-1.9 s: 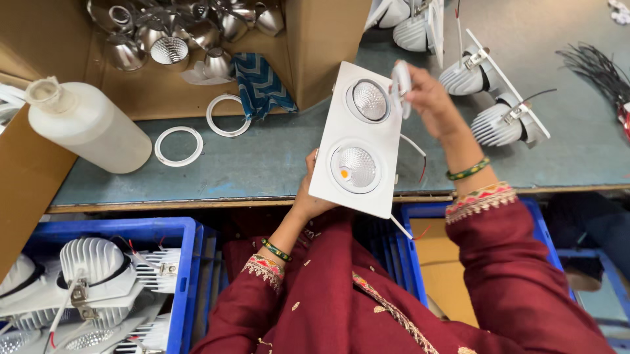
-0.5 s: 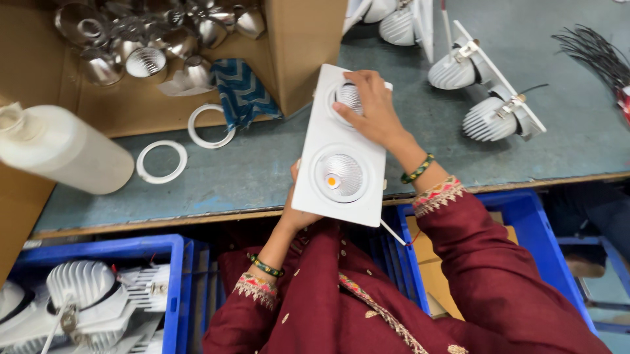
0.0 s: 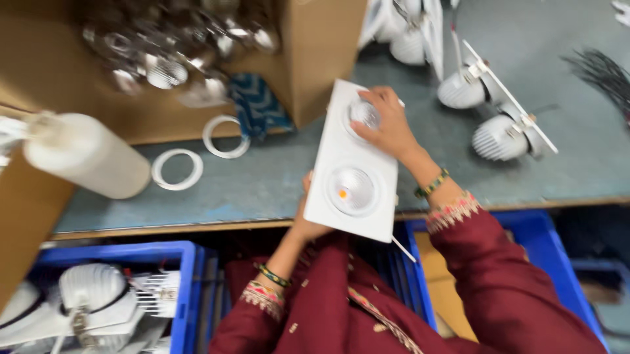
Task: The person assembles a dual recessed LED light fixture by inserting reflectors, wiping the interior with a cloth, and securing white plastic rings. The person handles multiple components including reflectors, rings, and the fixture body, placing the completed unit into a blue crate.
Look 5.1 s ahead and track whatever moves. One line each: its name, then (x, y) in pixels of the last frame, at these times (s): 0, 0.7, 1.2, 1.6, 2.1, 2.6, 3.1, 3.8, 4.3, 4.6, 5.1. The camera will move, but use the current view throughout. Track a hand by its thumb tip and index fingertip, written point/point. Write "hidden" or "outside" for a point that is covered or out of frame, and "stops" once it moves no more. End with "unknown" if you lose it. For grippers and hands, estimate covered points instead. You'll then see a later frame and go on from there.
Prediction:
white dual LED light fixture: (355, 159) (353, 152) (351, 151) (359, 153) (359, 150) (378, 149) (343, 148) (354, 151) stops
white plastic ring: (365, 117) (363, 111) (360, 111) (369, 112) (368, 110) (378, 108) (344, 109) (353, 114) (356, 115) (349, 114) (345, 115)
left hand: (348, 213)/(323, 165) (342, 209)/(317, 164) (341, 211)/(326, 170) (348, 209)/(333, 167) (348, 209)/(329, 164) (359, 208)/(336, 165) (336, 208)/(302, 168) (342, 211)/(314, 170) stops
right hand: (353, 125)/(359, 92) (351, 121)/(355, 89) (348, 121)/(355, 90) (355, 114)/(365, 89) (355, 111)/(365, 86) (364, 109)/(371, 81) (342, 97)/(346, 78) (340, 90)/(348, 67) (370, 105)/(377, 77) (358, 117)/(363, 92) (344, 141)/(344, 119)

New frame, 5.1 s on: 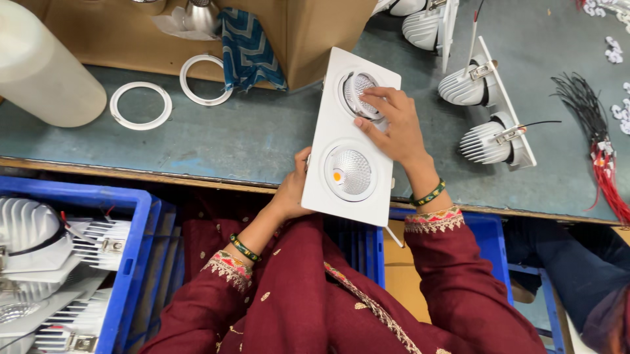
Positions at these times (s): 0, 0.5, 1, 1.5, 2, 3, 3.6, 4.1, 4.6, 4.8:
left hand: (330, 197)/(309, 147) (332, 194)/(310, 147) (334, 198)/(311, 147) (333, 194)/(311, 146) (333, 197)/(313, 151) (344, 201)/(318, 156) stops
right hand: (358, 123)/(363, 99) (362, 121)/(366, 100) (356, 110)/(371, 75) (354, 106)/(365, 69) (354, 94)/(363, 65) (359, 83)/(365, 45) (362, 64)/(368, 43) (359, 124)/(379, 71) (358, 122)/(375, 66) (356, 123)/(374, 66)

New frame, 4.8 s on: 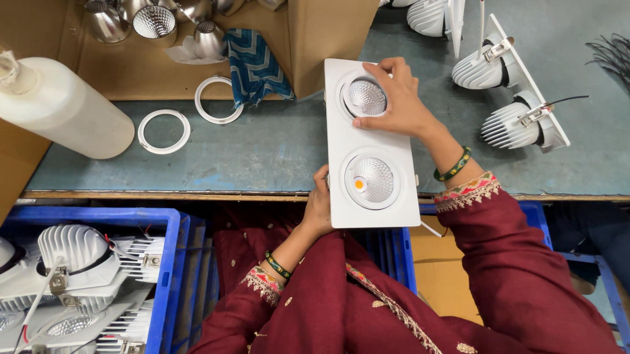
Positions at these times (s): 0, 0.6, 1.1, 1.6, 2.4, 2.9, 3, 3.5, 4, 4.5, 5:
right hand: (357, 126)/(368, 67) (352, 123)/(365, 73) (339, 92)/(361, 55) (337, 89)/(360, 54) (345, 62)/(369, 29) (339, 80)/(353, 52) (361, 80)/(360, 53) (361, 142)/(358, 110) (360, 140)/(357, 118) (334, 96)/(360, 45) (350, 96)/(354, 59)

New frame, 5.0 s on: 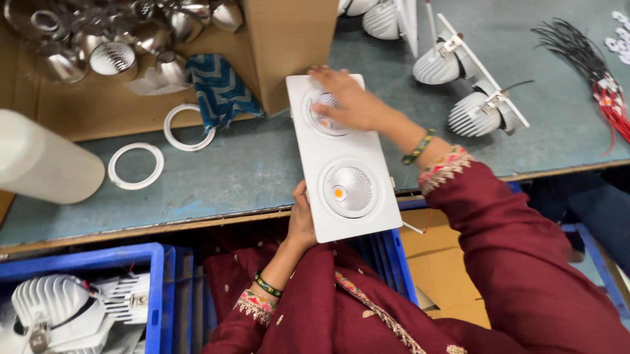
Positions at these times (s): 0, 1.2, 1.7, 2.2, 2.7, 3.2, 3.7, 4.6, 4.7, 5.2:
white dual LED light fixture: (340, 155) (341, 156) (343, 154) (340, 151) (311, 145) (309, 149) (303, 141) (330, 138) (332, 144) (324, 152)
white plastic ring: (331, 113) (336, 110) (341, 109) (339, 107) (340, 112) (334, 117) (333, 110) (376, 141) (375, 145) (368, 153)
left hand: (340, 215)/(306, 180) (340, 218)/(305, 178) (339, 214)/(308, 178) (338, 215)/(307, 174) (265, 189)/(263, 138) (326, 101)/(318, 81) (334, 96)/(328, 81) (359, 149)/(365, 125) (367, 155)/(374, 128) (378, 147)/(367, 135)
right hand: (316, 107)/(315, 70) (309, 119)/(324, 92) (309, 84)/(329, 87) (304, 85)/(328, 83) (326, 95)/(347, 88) (339, 93)/(340, 87) (351, 84)/(354, 74) (397, 139)/(402, 127) (393, 145)/(412, 128) (378, 137)/(385, 139)

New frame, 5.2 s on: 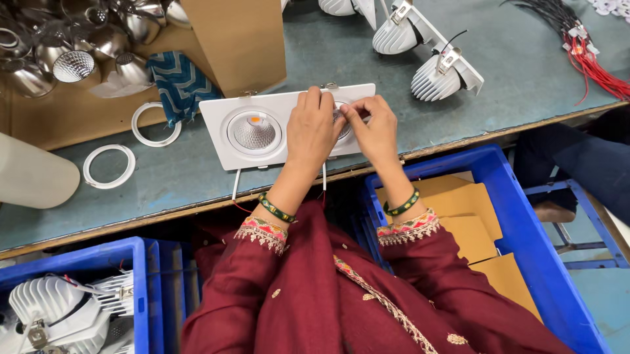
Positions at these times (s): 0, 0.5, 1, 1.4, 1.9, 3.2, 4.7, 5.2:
white plastic ring: (336, 124) (334, 119) (335, 117) (334, 116) (336, 120) (339, 157) (399, 110) (384, 120)
left hand: (344, 117)/(330, 105) (342, 105)/(328, 85) (343, 103)/(327, 91) (343, 102)/(328, 98) (326, 127)/(315, 112) (326, 165)/(321, 159) (261, 247)/(249, 235) (212, 212)/(201, 201)
right hand: (344, 106)/(352, 109) (347, 105)/(352, 106) (347, 100)/(353, 107) (348, 101)/(354, 107) (349, 123)/(363, 120) (343, 151)/(353, 137) (388, 127)/(408, 99) (374, 133)/(392, 107)

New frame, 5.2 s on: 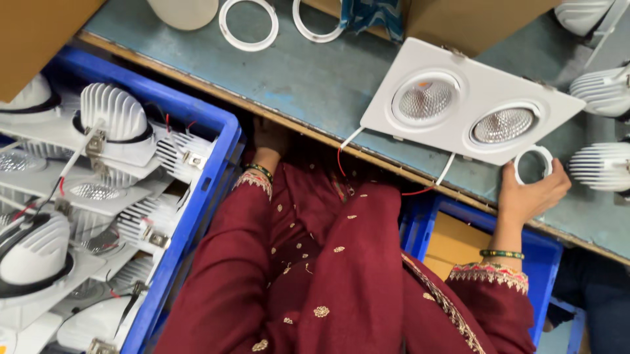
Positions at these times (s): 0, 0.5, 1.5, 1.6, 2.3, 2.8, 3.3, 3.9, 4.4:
white dual LED light fixture: (465, 108) (465, 108) (465, 108) (461, 107) (437, 131) (442, 138) (443, 140) (447, 141) (453, 140)
white plastic ring: (533, 166) (535, 169) (625, 195) (606, 198) (588, 155) (514, 106) (505, 101) (508, 99) (494, 98)
left hand: (292, 130)/(287, 112) (294, 113)/(285, 104) (537, 108)/(548, 59) (527, 101)/(512, 66) (453, 100)/(446, 109) (452, 106)/(456, 106) (452, 107)/(454, 109) (449, 108)/(452, 107) (447, 108)/(450, 110)
right hand: (509, 170)/(554, 161) (511, 167)/(557, 163) outside/(629, 163) outside/(605, 164) (590, 184)/(591, 116) (492, 129)/(530, 71) (481, 119)/(525, 69) (469, 121)/(516, 64) (574, 69)/(600, 11)

